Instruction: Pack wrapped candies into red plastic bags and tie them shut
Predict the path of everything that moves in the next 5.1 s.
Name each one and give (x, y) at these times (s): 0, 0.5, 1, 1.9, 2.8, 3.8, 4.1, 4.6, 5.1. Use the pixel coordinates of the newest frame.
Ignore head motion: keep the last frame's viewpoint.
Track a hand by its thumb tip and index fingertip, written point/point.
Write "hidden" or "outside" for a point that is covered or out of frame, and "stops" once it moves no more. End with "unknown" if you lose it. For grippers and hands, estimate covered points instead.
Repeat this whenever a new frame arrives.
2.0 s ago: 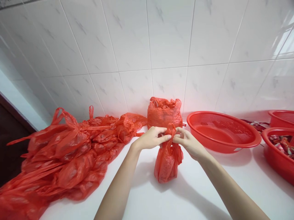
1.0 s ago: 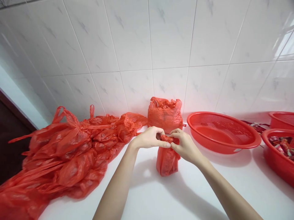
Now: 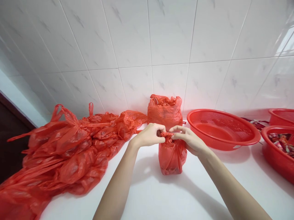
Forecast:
small filled red plastic bag: (171, 156) (170, 152) (173, 151) (171, 152) (168, 150) (175, 149) (189, 164) (115, 113) (120, 127)
left hand: (162, 140)/(162, 139) (162, 139)/(160, 137) (160, 139)/(159, 136) (171, 145)/(163, 139) (164, 131)/(157, 138) (176, 140)/(176, 132) (179, 136)/(178, 141) (103, 102)/(101, 99) (123, 113)/(121, 109)
right hand: (171, 138)/(172, 134) (176, 147)/(171, 130) (174, 144)/(171, 134) (175, 144)/(172, 133) (171, 138)/(174, 139) (188, 129)/(190, 128) (185, 135)/(182, 132) (191, 133)/(187, 133) (184, 155)/(179, 149)

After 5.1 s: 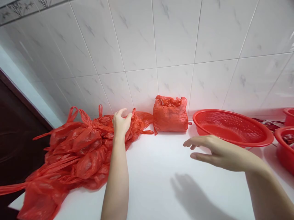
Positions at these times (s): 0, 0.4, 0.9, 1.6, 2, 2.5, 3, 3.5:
thin red plastic bag with long handle: (144, 119) (144, 119) (145, 120) (148, 121) (174, 105) (220, 117) (215, 137) (216, 168)
left hand: (131, 114)/(128, 110) (148, 125)/(142, 116) (139, 128)/(135, 120) (139, 121)/(141, 117) (134, 115)/(134, 104) (135, 117)/(132, 107) (136, 113)/(134, 104) (191, 145)/(195, 148)
right hand: (191, 155)/(185, 149) (197, 178)/(180, 154) (198, 176)/(182, 153) (194, 168)/(184, 155) (181, 147)/(177, 122) (182, 137)/(189, 110) (214, 127)/(202, 114) (207, 132)/(192, 124)

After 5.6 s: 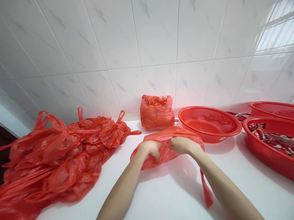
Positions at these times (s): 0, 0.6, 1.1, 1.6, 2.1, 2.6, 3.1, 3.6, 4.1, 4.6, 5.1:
thin red plastic bag with long handle: (168, 148) (166, 149) (172, 149) (172, 159) (171, 148) stops
right hand: (174, 146)/(172, 152) (185, 157)/(174, 142) (186, 153)/(175, 144) (179, 157)/(169, 151) (183, 144)/(175, 143) (188, 152)/(178, 144) (183, 150)/(174, 143) (183, 152)/(176, 144) (185, 149)/(176, 144) (181, 151)/(176, 144) (185, 148)/(177, 145)

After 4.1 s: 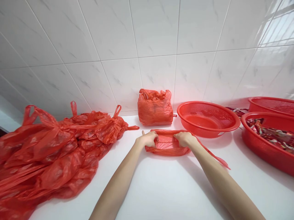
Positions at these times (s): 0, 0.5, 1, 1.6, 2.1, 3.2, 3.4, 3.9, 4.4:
left hand: (154, 149)/(156, 144) (156, 148)/(159, 143) (153, 148)/(155, 144) (153, 147)/(156, 145) (154, 148)/(157, 146) (163, 152)/(164, 142) (162, 153)/(162, 140) (160, 156)/(162, 146) (156, 153)/(159, 146)
right hand: (183, 145)/(174, 139) (180, 147)/(174, 140) (184, 144)/(175, 140) (177, 142)/(175, 139) (179, 143)/(175, 140) (181, 147)/(175, 140) (182, 147)/(176, 140) (181, 150)/(175, 140) (185, 147)/(175, 142)

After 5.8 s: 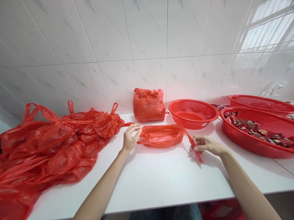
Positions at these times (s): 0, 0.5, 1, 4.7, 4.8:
left hand: (141, 129)/(142, 130) (172, 148)/(176, 146) (178, 147)/(183, 145) (160, 158)/(164, 160) (161, 160)/(166, 162)
right hand: (193, 149)/(196, 146) (194, 145)/(189, 139) (187, 137)/(194, 141) (227, 116)/(232, 116) (229, 119)/(231, 118)

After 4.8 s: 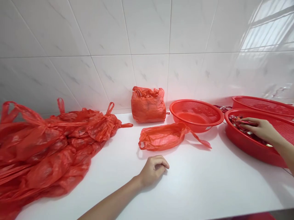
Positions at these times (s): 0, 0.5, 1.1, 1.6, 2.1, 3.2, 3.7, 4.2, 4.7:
thin red plastic bag with long handle: (162, 136) (162, 136) (162, 136) (162, 136) (160, 139) (158, 141) (159, 140) (160, 140) (157, 141)
handful of wrapped candies: (240, 124) (230, 116) (161, 130) (158, 131) (159, 135) (160, 140) stops
left hand: (163, 168)/(168, 171) (162, 172)/(169, 175) (163, 168)/(170, 171) (156, 153)/(162, 154) (148, 132)/(148, 124) (144, 136)/(143, 132) (145, 136)/(144, 133) (146, 138)/(144, 133) (145, 142)/(145, 132)
right hand: (236, 123)/(238, 122) (225, 107)/(228, 105) (160, 121)/(158, 120) (165, 133)/(158, 133) (165, 147)/(158, 135) unknown

